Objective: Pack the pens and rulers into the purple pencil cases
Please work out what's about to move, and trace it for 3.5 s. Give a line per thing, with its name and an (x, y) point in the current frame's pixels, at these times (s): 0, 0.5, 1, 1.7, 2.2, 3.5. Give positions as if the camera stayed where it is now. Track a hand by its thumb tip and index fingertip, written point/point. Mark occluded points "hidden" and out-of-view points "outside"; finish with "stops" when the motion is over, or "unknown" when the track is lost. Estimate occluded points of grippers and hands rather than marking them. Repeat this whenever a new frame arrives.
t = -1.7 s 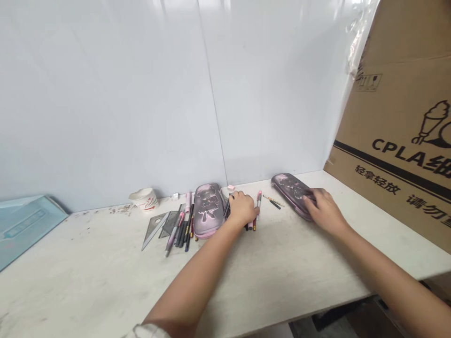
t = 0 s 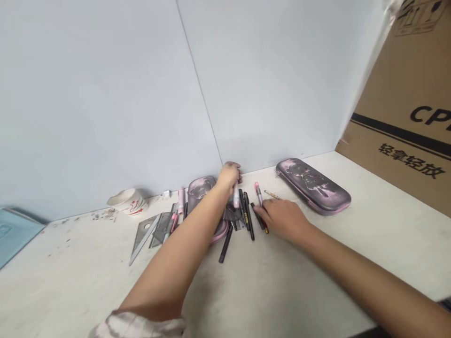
thick pale pink marker: (236, 194) (242, 200) (250, 206) stops
slim lilac pen with pink end: (259, 195) (259, 186) (242, 217) (239, 226) (251, 211) (251, 212)
left hand: (238, 167)/(239, 166) (260, 189)/(256, 189) (234, 217)/(234, 224) (232, 226)/(231, 220) (243, 209)/(242, 204) (241, 210)/(240, 206)
right hand: (256, 210)/(265, 215) (265, 185)/(268, 192) (258, 212)/(253, 206) (260, 220)/(258, 211) (263, 207)/(266, 202) (272, 200)/(272, 203)

